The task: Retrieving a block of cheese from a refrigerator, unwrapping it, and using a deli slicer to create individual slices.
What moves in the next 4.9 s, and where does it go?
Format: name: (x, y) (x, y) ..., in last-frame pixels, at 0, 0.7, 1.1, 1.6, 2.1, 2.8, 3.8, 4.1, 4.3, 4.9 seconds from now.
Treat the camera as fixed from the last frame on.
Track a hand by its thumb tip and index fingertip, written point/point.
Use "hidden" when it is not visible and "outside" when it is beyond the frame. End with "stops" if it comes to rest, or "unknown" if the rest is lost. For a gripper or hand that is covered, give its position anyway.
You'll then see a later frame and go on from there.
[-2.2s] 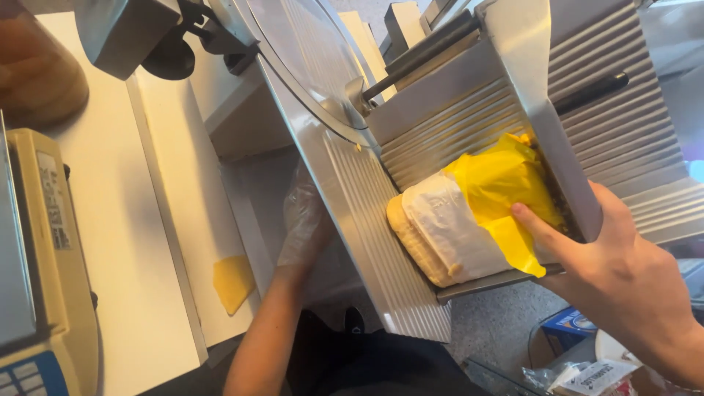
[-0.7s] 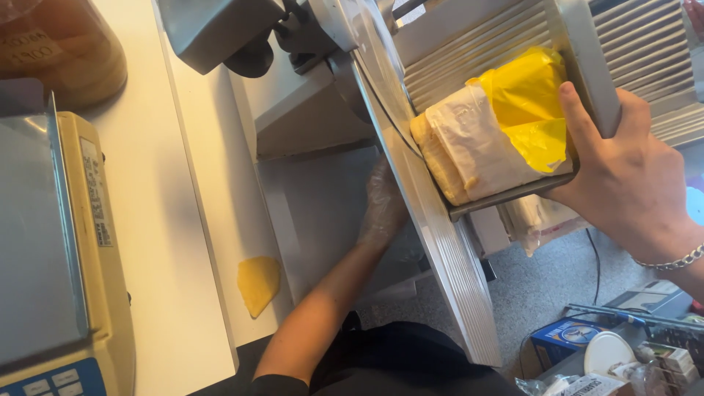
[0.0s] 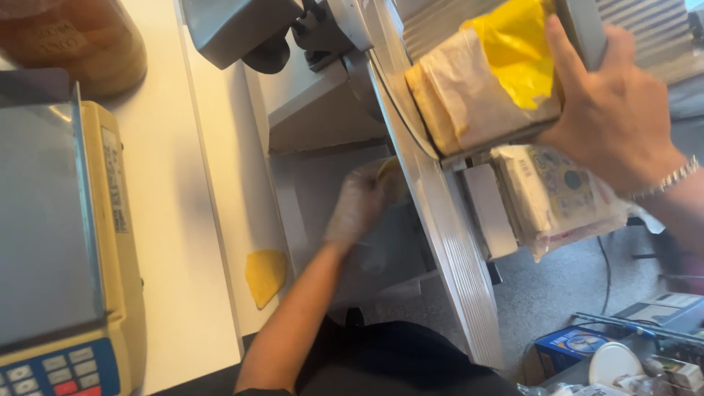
cheese block in yellow and white wrapper: (484, 77) (508, 122) (548, 205) (553, 225) (562, 246) (562, 246) (544, 240) (551, 242) (559, 259) (568, 262)
ribbed metal slicer carriage: (528, 22) (606, 112) outside outside outside stops
metal slicer pusher arm with black handle: (580, 22) (658, 103) outside outside outside outside outside outside outside (679, 180)
thin cheese slice: (388, 172) (286, 202) (349, 174) (354, 176) (361, 179) (356, 174) stops
left hand: (393, 168)/(399, 166) (302, 186)/(281, 209) (339, 186)/(338, 172) (348, 177)/(349, 178) (353, 177)/(343, 178) (361, 218)/(326, 178) (367, 232)/(335, 180) (378, 229)/(352, 183) (377, 227)/(352, 184) (386, 227)/(373, 191)
right hand: (523, 128)/(556, 18) (528, 163)/(587, 67) (574, 261)/(629, 189) (586, 287)/(638, 214) (606, 305)/(655, 242) (632, 288)/(681, 186) (547, 299)/(568, 195) (486, 221)/(509, 210) (498, 236)/(515, 226) outside/(638, 182)

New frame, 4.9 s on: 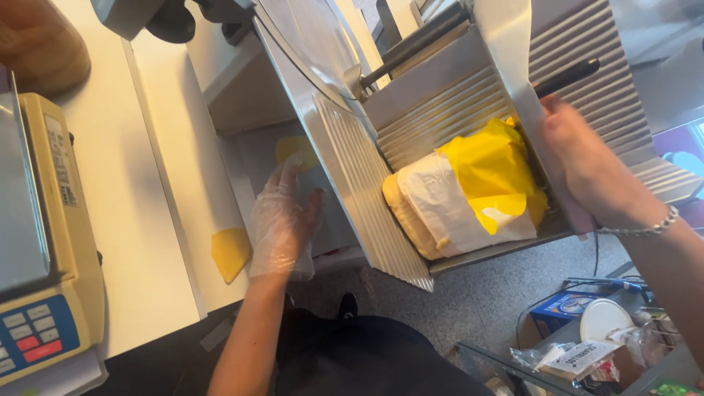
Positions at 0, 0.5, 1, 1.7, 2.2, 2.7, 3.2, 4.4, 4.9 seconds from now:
cheese block in yellow and white wrapper: (464, 192) (464, 192) (461, 188) (445, 157) (426, 121) (413, 96) (399, 74) hidden (425, 100)
ribbed metal slicer carriage: (504, 108) (466, 85) (452, 80) (427, 52) (412, 15) outside outside hidden (447, 53)
metal slicer pusher arm with black handle: (523, 99) (525, 102) (523, 98) (500, 64) (477, 20) outside outside hidden (497, 66)
thin cheese slice: hidden hidden hidden hidden hidden hidden (341, 126) (193, 146) (238, 130)
left hand: (317, 189)/(301, 158) (307, 188)/(292, 160) (314, 181)/(305, 156) (333, 157)/(331, 138) (335, 160)/(336, 132) (349, 150)/(333, 115) (343, 130)/(358, 119) (206, 130)/(170, 150) (219, 116)/(202, 129)
right hand: (546, 122)/(515, 114) (541, 131)/(518, 118) (542, 129)/(520, 118) (524, 88)/(505, 85) (500, 46)/(483, 44) (485, 13)/(471, 12) outside unknown

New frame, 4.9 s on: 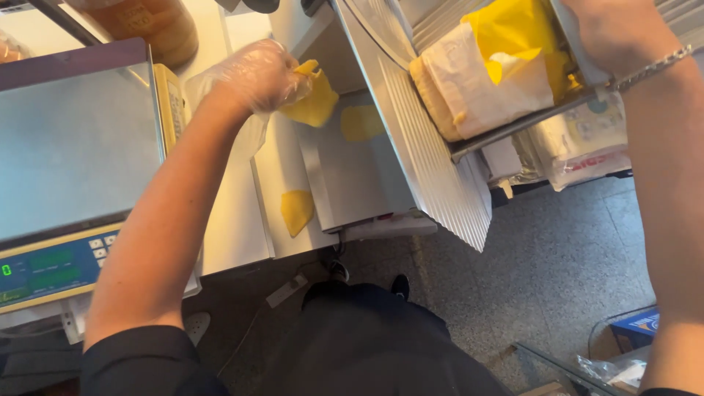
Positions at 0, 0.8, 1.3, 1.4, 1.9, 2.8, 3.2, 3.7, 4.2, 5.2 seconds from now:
cheese block in yellow and white wrapper: (489, 68) (526, 154) (525, 160) (525, 160) (525, 160) (525, 160) (525, 160) (527, 165) (535, 170) (516, 165)
ribbed metal slicer carriage: (517, 17) (560, 67) stops
metal slicer pusher arm with black handle: (574, 27) (597, 60) (598, 65) (598, 65) (598, 65) (599, 67) (601, 72) (601, 78) (601, 75) (585, 65)
thin cheese slice: (310, 97) (365, 110) (368, 129) (369, 127) (363, 128) (350, 130) stops
left hand: (295, 86)/(281, 98) (350, 105)/(352, 114) (348, 138)/(354, 132) (344, 137)/(348, 132) (346, 136)/(340, 137) (333, 140)/(322, 137) (334, 145)/(320, 122) (472, 162)/(469, 161) (499, 167)/(480, 161) (324, 160)/(304, 129)
right hand: outside (621, 87)/(598, 62) (628, 102)/(607, 72) (627, 101)/(606, 70) (614, 100)/(594, 73) (593, 150)/(598, 81) (605, 195)/(628, 94) (616, 210)/(617, 92) (602, 210)/(616, 89) (653, 219)/(639, 138)

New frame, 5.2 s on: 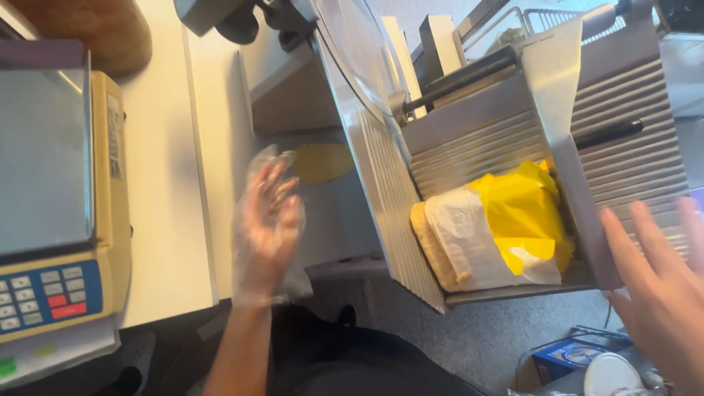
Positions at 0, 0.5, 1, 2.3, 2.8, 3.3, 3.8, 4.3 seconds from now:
cheese block in yellow and white wrapper: (491, 231) (491, 231) (491, 231) (469, 168) (456, 139) (442, 111) (430, 79) (424, 58)
ribbed metal slicer carriage: (533, 148) (533, 148) (533, 148) (506, 88) (489, 57) (475, 27) outside outside
metal slicer pusher arm with black handle: (564, 152) (564, 152) (564, 152) (534, 78) (510, 44) (491, 11) outside outside
left hand: (292, 201)/(272, 164) outside/(252, 236) (227, 206)/(238, 163) (379, 155)/(377, 128) (381, 146)/(381, 123) (381, 144)/(376, 108) (369, 140)/(386, 126) (367, 131)/(373, 127)
right hand: (601, 287)/(596, 216) (332, 348)/(348, 354) (557, 321)/(602, 226) (544, 210)/(567, 113) (512, 175)/(534, 97) (491, 152)/(512, 51) (473, 115)/(499, 25) (472, 91)/outside

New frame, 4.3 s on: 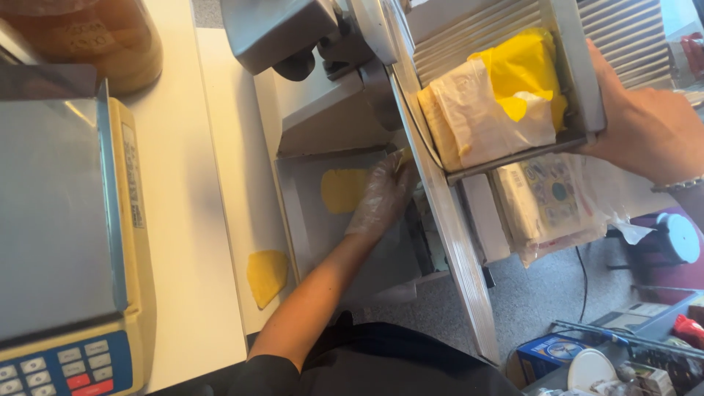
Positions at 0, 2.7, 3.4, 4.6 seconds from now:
cheese block in yellow and white wrapper: (491, 101) (576, 267) (563, 267) (563, 267)
ribbed metal slicer carriage: (533, 22) (629, 191) stops
metal slicer pusher arm with black handle: (569, 24) (662, 188) (644, 190) (644, 190)
thin cheese slice: (404, 158) (366, 174) (358, 183) (432, 236)
left hand: (412, 165)/(415, 159) (346, 179)/(348, 184) (337, 220)/(333, 199) (387, 222)/(392, 200)
right hand: (544, 142)/(571, 34) (629, 312)/(634, 249) (623, 314)/(640, 250) (638, 349)/(663, 230)

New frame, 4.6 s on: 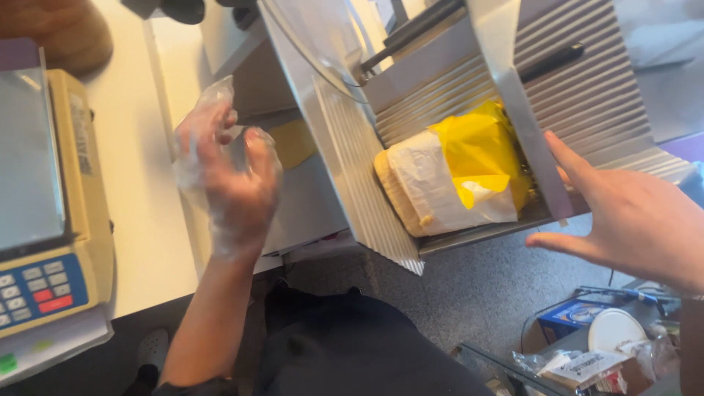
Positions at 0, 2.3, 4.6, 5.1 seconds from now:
cheese block in yellow and white wrapper: (451, 174) (442, 173) (444, 151) (444, 151)
metal slicer pusher arm with black handle: (512, 86) hidden (495, 53) (484, 81)
right hand: (530, 243)/(546, 126) (457, 183)/(459, 120) outside (531, 42)/(512, 51)

